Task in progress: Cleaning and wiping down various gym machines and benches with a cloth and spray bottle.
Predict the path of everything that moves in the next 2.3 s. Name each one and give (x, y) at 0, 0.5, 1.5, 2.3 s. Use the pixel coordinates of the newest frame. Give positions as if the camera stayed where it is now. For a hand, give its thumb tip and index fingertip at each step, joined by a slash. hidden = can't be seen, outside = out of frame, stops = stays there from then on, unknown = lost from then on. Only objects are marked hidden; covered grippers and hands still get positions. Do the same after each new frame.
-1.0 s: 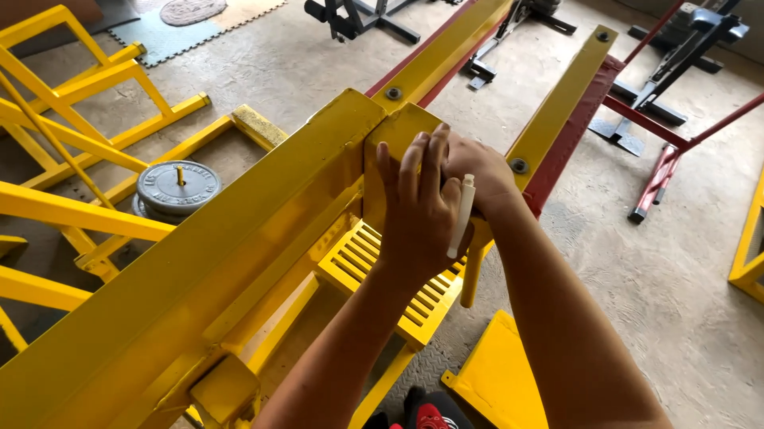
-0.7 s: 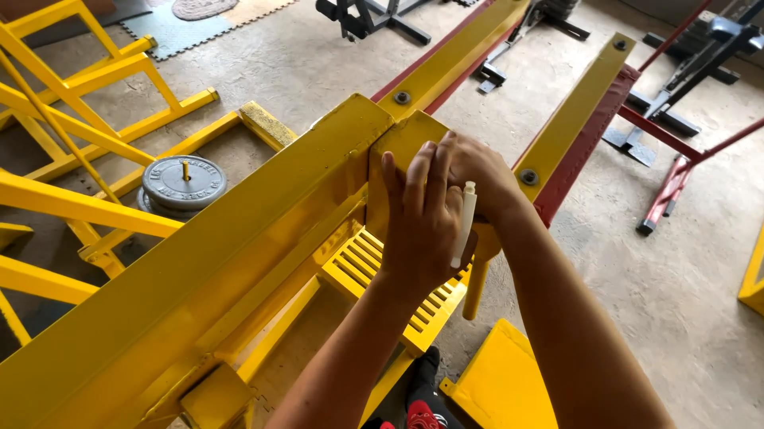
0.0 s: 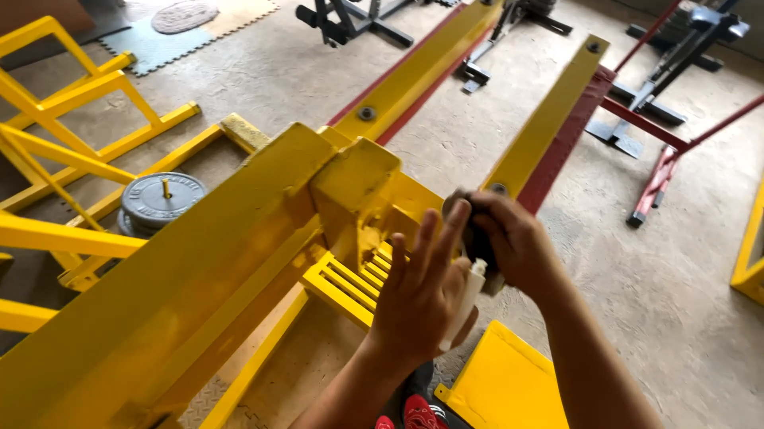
small white spray bottle: (463, 306) (497, 281) (529, 231) (532, 245)
dark gray cleaning cloth: (473, 236) (485, 184) (528, 130) (548, 87)
left hand: (464, 282)/(448, 262) (502, 275)/(482, 240) (527, 235)/(499, 203) (518, 234)/(500, 214)
right hand: (485, 217)/(476, 195) (477, 176)/(484, 152) (527, 108)/(530, 97) (548, 79)/(570, 63)

